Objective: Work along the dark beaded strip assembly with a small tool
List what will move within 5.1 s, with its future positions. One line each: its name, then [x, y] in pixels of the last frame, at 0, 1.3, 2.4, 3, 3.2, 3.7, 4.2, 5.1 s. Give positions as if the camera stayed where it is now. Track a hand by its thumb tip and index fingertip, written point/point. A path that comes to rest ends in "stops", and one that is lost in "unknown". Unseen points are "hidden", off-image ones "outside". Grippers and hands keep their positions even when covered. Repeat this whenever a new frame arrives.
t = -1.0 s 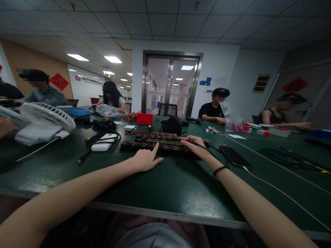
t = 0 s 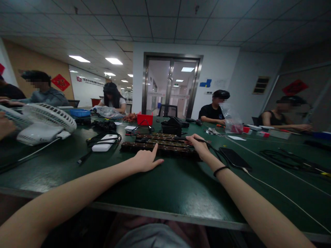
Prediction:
left hand: [163, 160]/[156, 144] [163, 160]/[156, 144] [163, 160]/[156, 145] [163, 159]/[156, 145] [162, 158]/[156, 145] [157, 148]/[153, 142] [153, 151]/[155, 147] [154, 153]/[154, 150]

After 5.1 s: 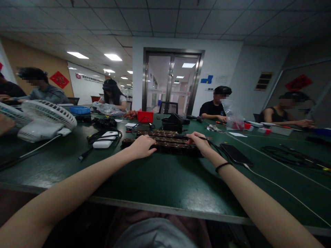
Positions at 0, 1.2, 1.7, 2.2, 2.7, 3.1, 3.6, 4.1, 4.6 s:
black corded pen-shaped tool: [188, 137] [189, 137] [189, 137] [188, 137] [189, 137] [202, 129] [192, 133] [189, 136] [189, 135]
left hand: [155, 149]/[155, 147] [155, 149]/[155, 145] [156, 148]/[158, 142] [160, 152]/[159, 140] [160, 153]/[160, 142] [160, 153]/[159, 142] [160, 153]/[160, 142] [162, 153]/[160, 143] [163, 151]/[160, 143]
right hand: [186, 135]/[190, 139] [186, 135]/[191, 139] [185, 135]/[191, 139] [186, 135]/[190, 139] [185, 135]/[190, 138] [197, 124]/[203, 131] [188, 129]/[194, 135] [186, 133]/[190, 137] [185, 132]/[190, 136]

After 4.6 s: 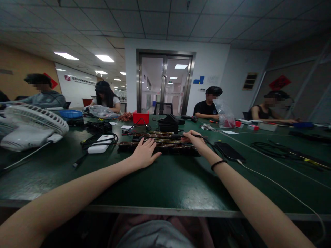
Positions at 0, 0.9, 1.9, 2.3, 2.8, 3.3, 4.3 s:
left hand: [161, 153]/[157, 144] [156, 148]/[154, 144] [152, 145]/[152, 144] [152, 145]/[152, 144] [153, 145]/[154, 143] [158, 152]/[158, 143] [157, 153]/[156, 144]

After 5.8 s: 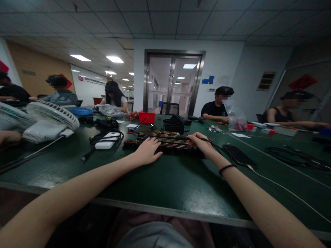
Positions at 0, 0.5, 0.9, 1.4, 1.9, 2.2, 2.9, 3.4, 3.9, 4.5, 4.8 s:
left hand: [162, 152]/[161, 143] [158, 146]/[155, 135] [156, 142]/[151, 133] [164, 152]/[158, 141] [167, 155]/[160, 142] [168, 154]/[161, 142] unknown

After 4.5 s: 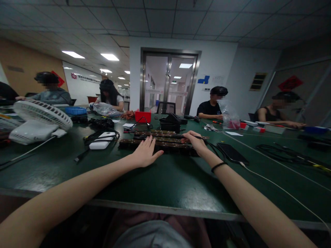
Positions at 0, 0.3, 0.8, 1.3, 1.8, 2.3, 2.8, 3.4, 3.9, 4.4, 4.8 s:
black corded pen-shaped tool: [186, 136] [186, 136] [181, 136] [188, 132] [194, 132] [189, 133] [189, 134] [187, 135] stops
right hand: [183, 134]/[184, 138] [182, 134]/[184, 138] [177, 134]/[180, 137] [186, 129]/[188, 133] [191, 130]/[194, 133] [185, 131]/[189, 135] [185, 132]/[188, 135] [183, 132]/[186, 135] stops

